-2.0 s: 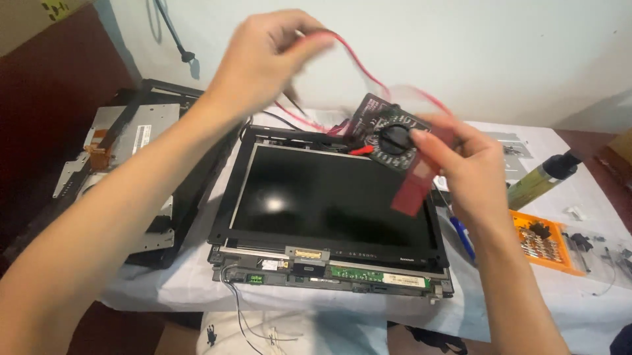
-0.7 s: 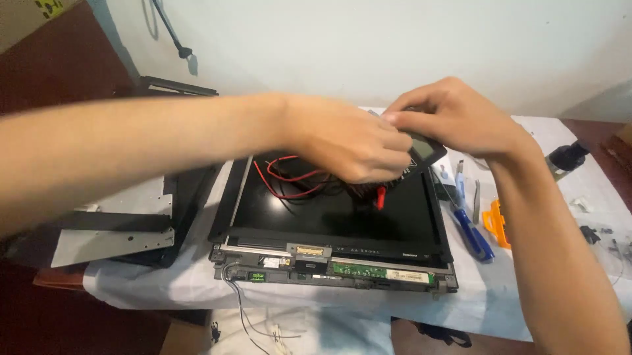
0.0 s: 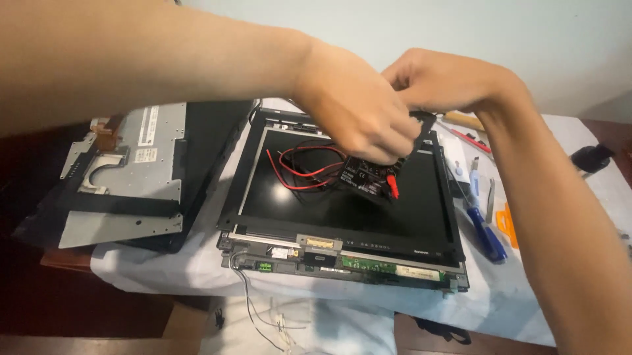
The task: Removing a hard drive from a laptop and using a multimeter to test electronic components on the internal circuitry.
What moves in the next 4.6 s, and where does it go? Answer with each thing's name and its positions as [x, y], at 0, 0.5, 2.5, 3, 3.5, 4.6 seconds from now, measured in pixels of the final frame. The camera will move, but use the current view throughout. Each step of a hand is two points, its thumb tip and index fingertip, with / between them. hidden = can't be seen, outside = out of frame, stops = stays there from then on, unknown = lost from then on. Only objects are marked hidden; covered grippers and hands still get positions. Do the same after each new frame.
black digital multimeter: [383, 161] [390, 149] [335, 134] [361, 154] [366, 149] [335, 176]
red test lead: [296, 176] [296, 176] [346, 30] [288, 47] [231, 63] [213, 44]
black test lead with probe: [311, 158] [311, 158] [309, 97] [274, 77] [243, 59] [228, 55]
left hand: [392, 147]/[376, 144] [383, 133]/[392, 137] outside unknown
right hand: [400, 105]/[409, 118] [384, 94]/[386, 118] [295, 144]/[328, 100] [334, 164]/[327, 143] [285, 152]/[291, 121] [292, 63]/[282, 76]

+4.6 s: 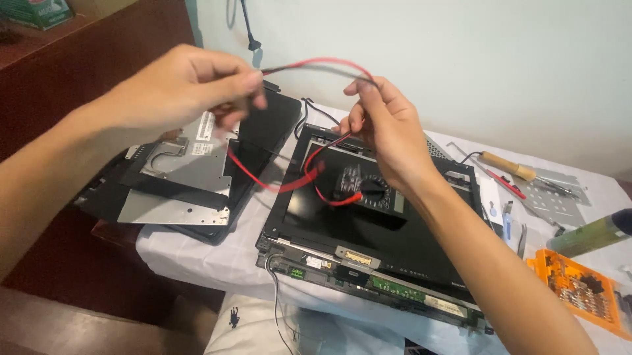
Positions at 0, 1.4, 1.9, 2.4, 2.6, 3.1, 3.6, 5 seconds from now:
red test lead: [316, 62] [356, 101] [320, 103] [452, 218] [452, 220] [459, 197] [468, 208] [447, 250]
black test lead with probe: [316, 71] [369, 152] [339, 103] [471, 226] [470, 229] [449, 202] [506, 252] [521, 295]
left hand: [262, 88]/[259, 117] [293, 180]/[306, 194] [285, 107]/[241, 112] [532, 152]/[526, 178] [539, 174]/[535, 182] [469, 228]/[473, 222] [438, 260]/[445, 258] [377, 259]/[375, 255]
right hand: [361, 85]/[348, 95] [402, 98]/[387, 143] [365, 152]/[373, 132] [515, 226]/[446, 231] [468, 259]/[440, 251] [445, 246]/[426, 233] [499, 230]/[450, 246] [503, 286]/[494, 310]

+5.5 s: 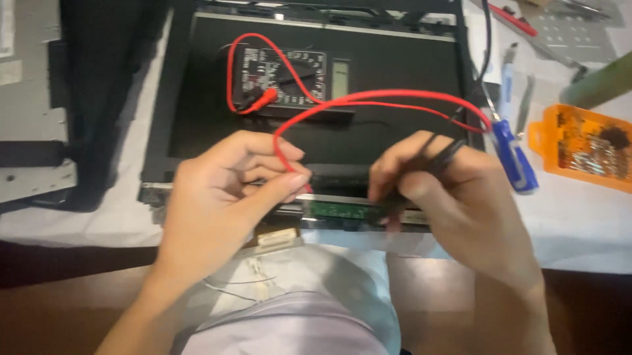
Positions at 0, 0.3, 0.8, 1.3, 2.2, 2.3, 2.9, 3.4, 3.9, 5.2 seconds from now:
black digital multimeter: [294, 80] [294, 80] [294, 80] [294, 80] [294, 80] [294, 80] [294, 80] [322, 110] [322, 128] [311, 131]
red test lead: [385, 95] [380, 114] [434, 131] [418, 118] [403, 153] [402, 151] [423, 131] [440, 95] [439, 98] [415, 177]
black test lead with probe: [434, 163] [399, 181] [535, 187] [539, 193] [526, 192] [525, 195] [531, 198] [528, 196] [533, 200] [562, 210]
left hand: [304, 181]/[298, 156] [305, 182]/[302, 163] [315, 193]/[315, 177] [309, 192]/[306, 175] [319, 202]/[312, 195] [319, 201]/[310, 196] [329, 175]/[332, 168] [340, 113]/[317, 122] [333, 119]/[327, 136] [335, 204]/[306, 219]
right hand: [405, 169]/[385, 183] [381, 193]/[372, 181] [504, 191]/[513, 190] [498, 197]/[510, 187] [502, 193]/[508, 187] [504, 194]/[506, 189] [506, 194]/[507, 189] [499, 194]/[495, 195] [506, 195]/[498, 196] [517, 208]/[510, 201]

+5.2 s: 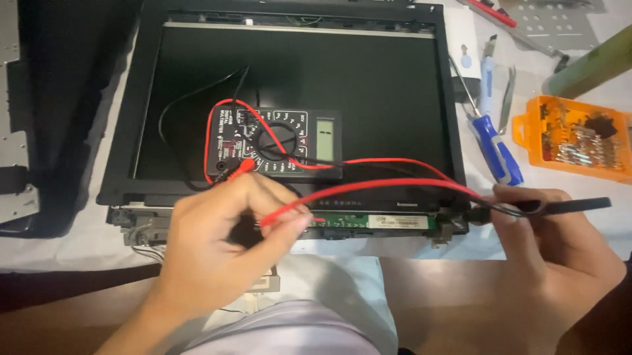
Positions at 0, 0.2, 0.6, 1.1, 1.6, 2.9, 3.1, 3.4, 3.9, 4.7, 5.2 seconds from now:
red test lead: [385, 183] [382, 160] [382, 158] [387, 163] [390, 173] [392, 199] [393, 202] [394, 196] [398, 194] [378, 178] [334, 39]
black test lead with probe: [543, 207] [534, 209] [533, 213] [519, 215] [518, 214] [519, 213] [519, 214] [520, 211] [524, 212] [492, 211] [373, 265]
left hand: [305, 216]/[273, 236] [299, 214]/[274, 228] [299, 215]/[280, 228] [301, 204]/[286, 219] [309, 217]/[285, 231] [311, 219]/[272, 241] [313, 220]/[290, 233] [310, 215]/[285, 232] [312, 214]/[293, 229] [310, 215]/[278, 227] [292, 203]/[260, 190]
right hand: [497, 208]/[491, 200] [493, 210]/[487, 200] [496, 193]/[497, 193] [483, 202]/[488, 199] [480, 207]/[479, 205] [484, 202]/[482, 203] [483, 203]/[478, 207] [481, 201]/[478, 207] [485, 205]/[483, 207] [457, 227]/[481, 196] [345, 276]/[353, 253]

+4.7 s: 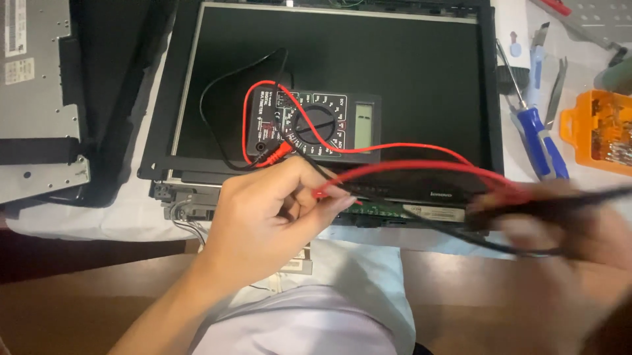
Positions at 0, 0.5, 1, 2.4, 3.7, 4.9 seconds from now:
black digital multimeter: [316, 123] [316, 123] [316, 123] [346, 144] [316, 123] [316, 123]
red test lead: [420, 166] [389, 18] outside outside [380, 68] [409, 80]
black test lead with probe: [538, 207] [411, 252] [376, 233] [479, 62] [274, 177] [311, 215]
left hand: [345, 199]/[315, 209] [329, 187]/[300, 171] [348, 198]/[338, 193] [371, 121]/[406, 99] [305, 200]/[294, 198] [323, 228]/[320, 214]
right hand: [498, 222]/[526, 191] [381, 261]/[390, 239] [345, 248]/[343, 224] [440, 77]/[428, 84] [415, 188]/[422, 183] [409, 200]/[422, 194]

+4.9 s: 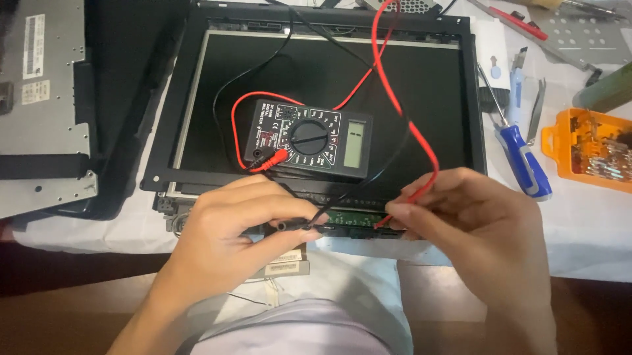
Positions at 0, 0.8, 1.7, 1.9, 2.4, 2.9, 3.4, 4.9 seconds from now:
red test lead: [395, 99] [419, 97] [417, 82] [416, 89] [419, 94] [419, 93] [433, 72] [440, 104]
black test lead with probe: [306, 223] [309, 224] [311, 221] [309, 222] [310, 221] [309, 221] [323, 211] [322, 216]
left hand: [317, 235]/[315, 222] [317, 235]/[317, 220] [317, 234]/[318, 218] [317, 234]/[319, 217] [316, 231]/[319, 216] [317, 232]/[318, 218] [308, 212]/[321, 204] [324, 221]/[327, 208]
right hand: [398, 209]/[411, 203] [426, 268]/[454, 251] [395, 211]/[408, 209] [386, 215]/[394, 213] [383, 222]/[389, 214] [383, 223]/[387, 215] [385, 222]/[390, 216] [385, 221]/[391, 222]

